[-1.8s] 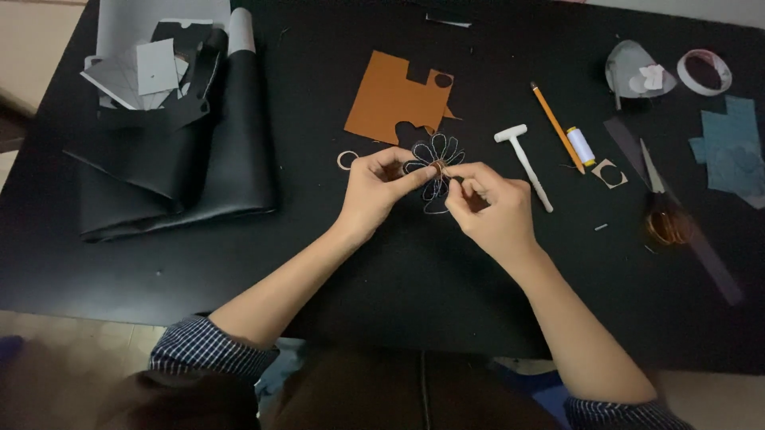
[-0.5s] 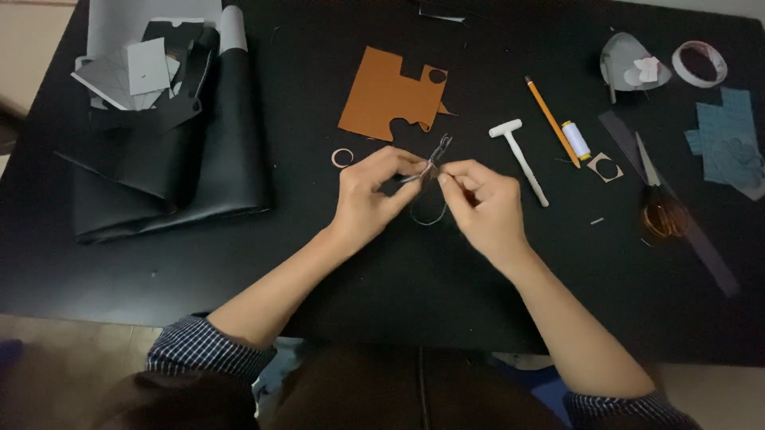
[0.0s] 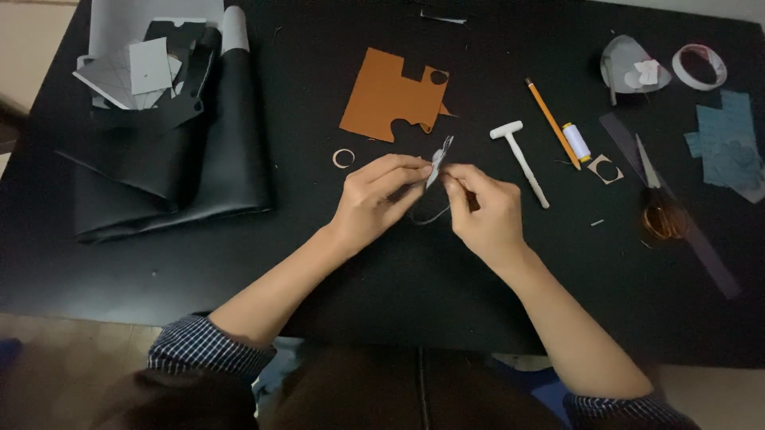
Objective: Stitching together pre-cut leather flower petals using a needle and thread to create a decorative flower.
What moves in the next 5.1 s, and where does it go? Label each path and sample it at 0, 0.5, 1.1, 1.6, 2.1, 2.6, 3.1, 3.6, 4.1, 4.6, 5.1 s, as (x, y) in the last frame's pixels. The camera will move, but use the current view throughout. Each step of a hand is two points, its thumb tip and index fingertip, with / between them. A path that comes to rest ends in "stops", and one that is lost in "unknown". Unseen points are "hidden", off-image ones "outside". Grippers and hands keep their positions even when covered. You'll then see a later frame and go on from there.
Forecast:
black leather flower with white-edged petals: (436, 166) (436, 168) (442, 172) (421, 150) (428, 167) (425, 165) (423, 162) stops
sewing needle with white thread: (440, 172) (440, 174) (430, 164) (422, 155) hidden hidden hidden hidden hidden hidden hidden
left hand: (430, 181)/(431, 174) (425, 178)/(437, 170) (424, 184)/(436, 181) (414, 159)/(417, 155) (425, 185)/(421, 182) (422, 179)/(415, 181) (419, 177)/(413, 179) stops
right hand: (447, 175)/(436, 173) (444, 171)/(437, 171) (444, 181)/(435, 190) (454, 160)/(445, 163) (436, 165)/(437, 178) (436, 164)/(429, 170) (436, 162)/(432, 158) (434, 160)/(425, 160) (431, 161)/(422, 163) (430, 158)/(424, 160) (423, 163)/(418, 160)

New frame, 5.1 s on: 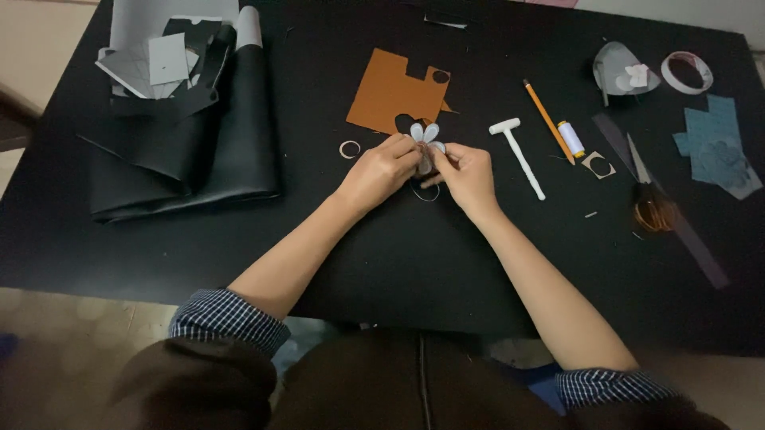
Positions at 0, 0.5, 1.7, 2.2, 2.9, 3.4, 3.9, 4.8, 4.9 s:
black leather flower with white-edged petals: (426, 147) (422, 135) (431, 143) (435, 150) (381, 106) (429, 153) (436, 173) (427, 132) (424, 131)
sewing needle with white thread: hidden hidden (433, 154) (432, 136) (416, 159) hidden hidden (479, 116) (517, 113)
left hand: (421, 164)/(416, 164) (413, 149)/(416, 144) (422, 148)/(430, 139) (425, 155)/(435, 146) (377, 110)/(377, 103) (427, 150)/(428, 140) (433, 172)/(437, 163) (431, 128)/(431, 122) (426, 128)/(423, 125)
right hand: (427, 152)/(422, 150) (435, 153)/(426, 155) (433, 156)/(427, 169) (433, 154)/(431, 160) (420, 171)/(414, 164) (453, 144)/(439, 144) (442, 169)/(448, 171) (513, 102)/(512, 104) (535, 97)/(529, 97)

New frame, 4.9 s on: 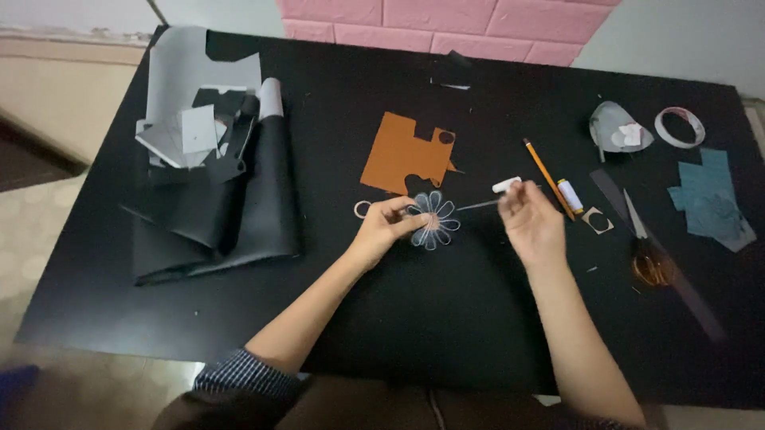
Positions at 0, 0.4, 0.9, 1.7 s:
black leather flower with white-edged petals: (432, 220) (407, 214) (420, 218) (419, 217)
sewing needle with white thread: (514, 196) (582, 177) (578, 180) (570, 185)
left hand: (433, 218)/(431, 214) (409, 210)/(411, 209) (419, 217)/(419, 212) (417, 216)/(421, 210)
right hand: (530, 183)/(524, 183) (580, 180)/(573, 179) (576, 181)/(571, 180) (569, 186)/(564, 184)

